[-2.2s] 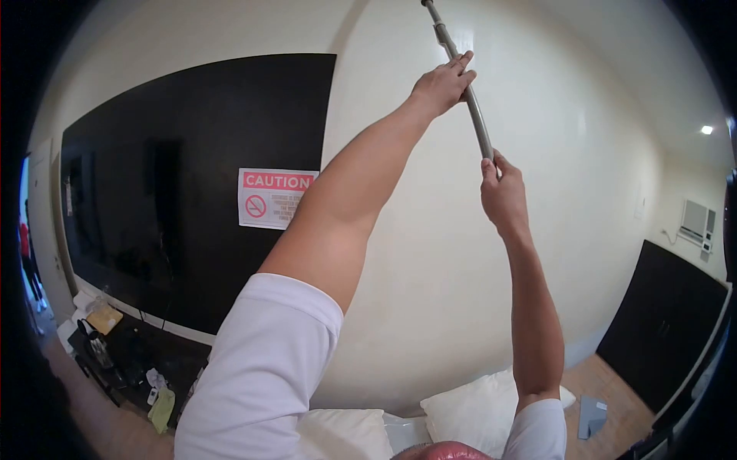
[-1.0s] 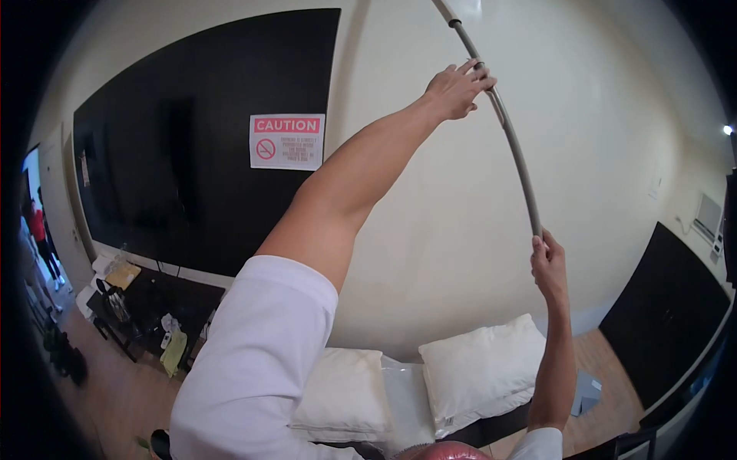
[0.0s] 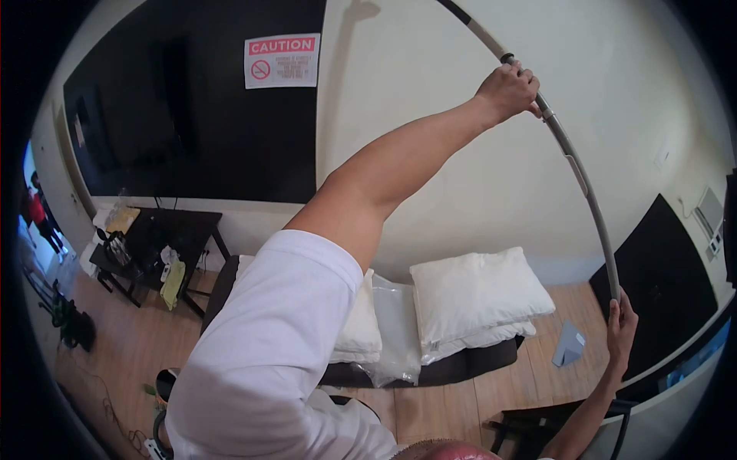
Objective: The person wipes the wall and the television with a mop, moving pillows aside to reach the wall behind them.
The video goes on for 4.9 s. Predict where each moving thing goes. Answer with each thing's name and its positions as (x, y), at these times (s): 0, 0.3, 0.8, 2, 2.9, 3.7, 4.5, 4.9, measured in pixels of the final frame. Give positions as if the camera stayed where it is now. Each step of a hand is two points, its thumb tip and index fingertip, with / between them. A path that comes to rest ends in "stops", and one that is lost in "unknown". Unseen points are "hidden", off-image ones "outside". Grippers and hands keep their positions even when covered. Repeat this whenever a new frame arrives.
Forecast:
long-handled gray flat mop: (548, 116) (554, 129) (547, 139) (465, 230) (373, 165) (325, 222) (328, 233) (331, 214)
left hand: (536, 110)/(522, 79) (539, 124)/(519, 91) (533, 141)/(508, 102) (445, 230)/(425, 206) (378, 176)/(367, 177) (348, 241)/(348, 241) (348, 250)/(347, 249) (347, 234)/(351, 229)
right hand: (614, 296)/(617, 283) (632, 315)/(638, 303) (654, 354)/(666, 337) unknown

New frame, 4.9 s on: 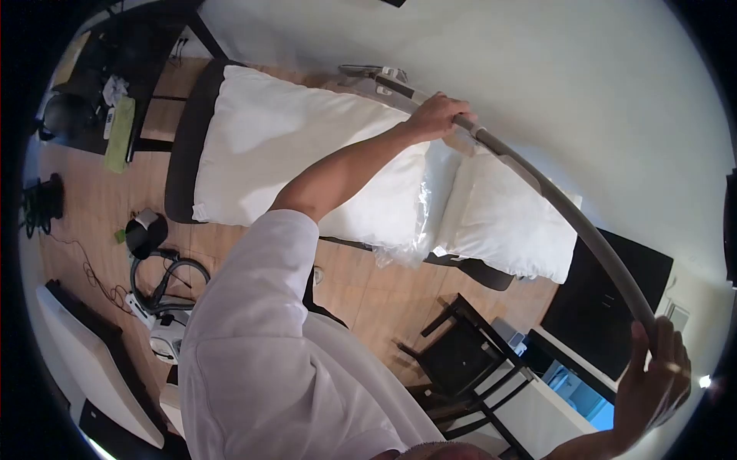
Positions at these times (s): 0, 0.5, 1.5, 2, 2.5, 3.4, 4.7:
long-handled gray flat mop: (477, 131) (564, 332) (469, 261) (326, 89) (322, 97) (320, 363) (203, 64)
left hand: (454, 119)/(465, 118) (562, 219)/(549, 214) (479, 151)/(453, 146) (356, 85)/(356, 86) (342, 95)/(345, 95) (364, 193)/(348, 190) (275, 63)/(283, 56)
right hand: (642, 325)/(660, 322) outside outside (464, 244)/(513, 294) (391, 182)/(422, 206) outside unknown

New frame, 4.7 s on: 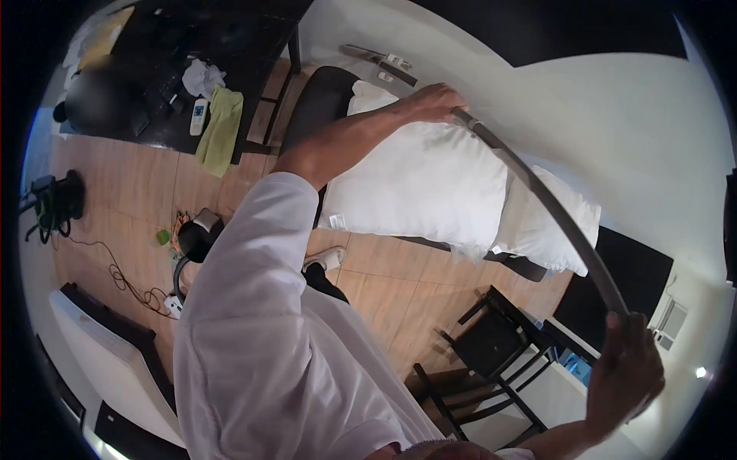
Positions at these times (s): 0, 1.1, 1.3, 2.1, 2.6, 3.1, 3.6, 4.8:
long-handled gray flat mop: (473, 124) (460, 131) (486, 197) (487, 238) (405, 106) (383, 75) (426, 104) (475, 331)
left hand: (453, 109)/(461, 106) (440, 113)/(439, 111) (465, 143)/(463, 142) (464, 172)/(461, 172) (396, 101)/(406, 99) (373, 84)/(380, 79) (413, 94)/(408, 92) (445, 218)/(456, 215)
right hand: (619, 311)/(629, 326) (604, 338)/(614, 348) (577, 425)/(580, 432) (532, 448)/(537, 451) (540, 268)/(558, 281) (486, 124)/(510, 139) (576, 271)/(589, 287) (480, 447)/(495, 452)

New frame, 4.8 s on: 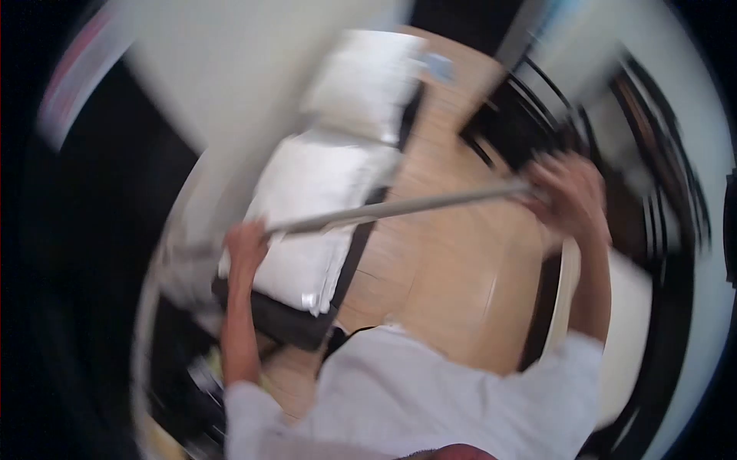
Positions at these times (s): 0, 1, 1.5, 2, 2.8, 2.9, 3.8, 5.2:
long-handled gray flat mop: (311, 224) (437, 323) hidden hidden hidden hidden hidden hidden
left hand: (266, 231)/(263, 223) (417, 327)/(397, 317) unknown
right hand: (519, 194)/(534, 169) (542, 314)/(547, 305) unknown

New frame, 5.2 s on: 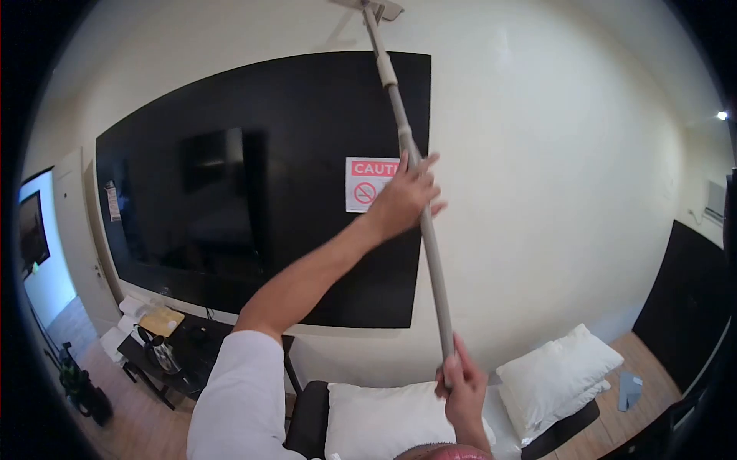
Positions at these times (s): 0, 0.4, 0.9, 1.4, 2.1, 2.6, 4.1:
long-handled gray flat mop: (405, 133) (377, 27) (406, 31) (487, 154) (503, 204) (483, 196) (307, 45)
left hand: (441, 202)/(428, 195) (409, 87)/(406, 49) (421, 73)/(435, 48) (506, 222)/(514, 201) (525, 275)/(534, 255) (502, 278)/(511, 254) (346, 100)/(317, 69)
right hand: (453, 355)/(452, 335) (435, 173)/(443, 162) (479, 167)/(483, 157) (550, 341)/(552, 325) (565, 390)/(569, 377) (543, 416)/(535, 394) (350, 184)/(357, 169)

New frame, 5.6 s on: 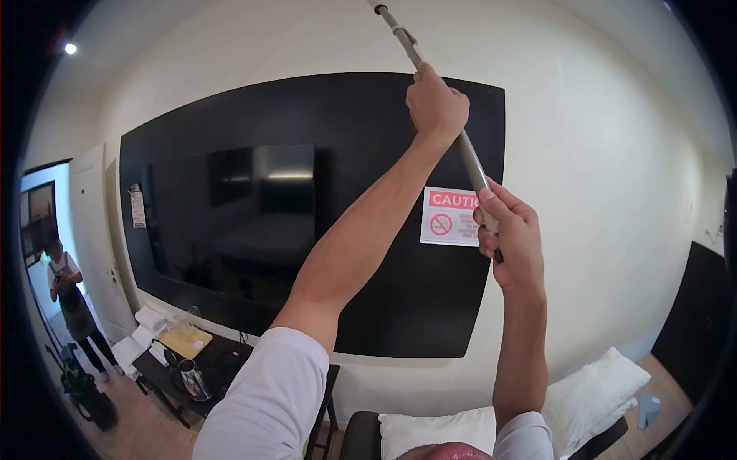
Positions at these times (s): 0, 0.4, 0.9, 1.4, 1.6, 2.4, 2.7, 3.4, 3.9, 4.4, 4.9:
long-handled gray flat mop: (400, 32) (379, 22) (371, 94) (415, 57) (409, 55) (394, 58) (395, 55) (429, 63) (450, 58) (441, 40) (427, 28)
left hand: (447, 84)/(426, 68) (423, 72)/(408, 64) (405, 100)/(365, 95) (437, 64)/(416, 66) (444, 84)/(418, 82) (414, 103)/(390, 83) (419, 97)/(397, 78) (453, 124)/(430, 99) (474, 100)/(449, 81) (462, 81)/(437, 60) (454, 70)/(427, 48)
right hand: (486, 188)/(479, 178) (464, 189)/(456, 171) (488, 327)/(475, 307) (522, 265)/(516, 238) (479, 238)/(482, 215) (429, 205)/(430, 191) (433, 190)/(437, 176) (469, 219)/(474, 205) (512, 190)/(510, 180) (512, 178)/(506, 176) (492, 177)/(487, 170)

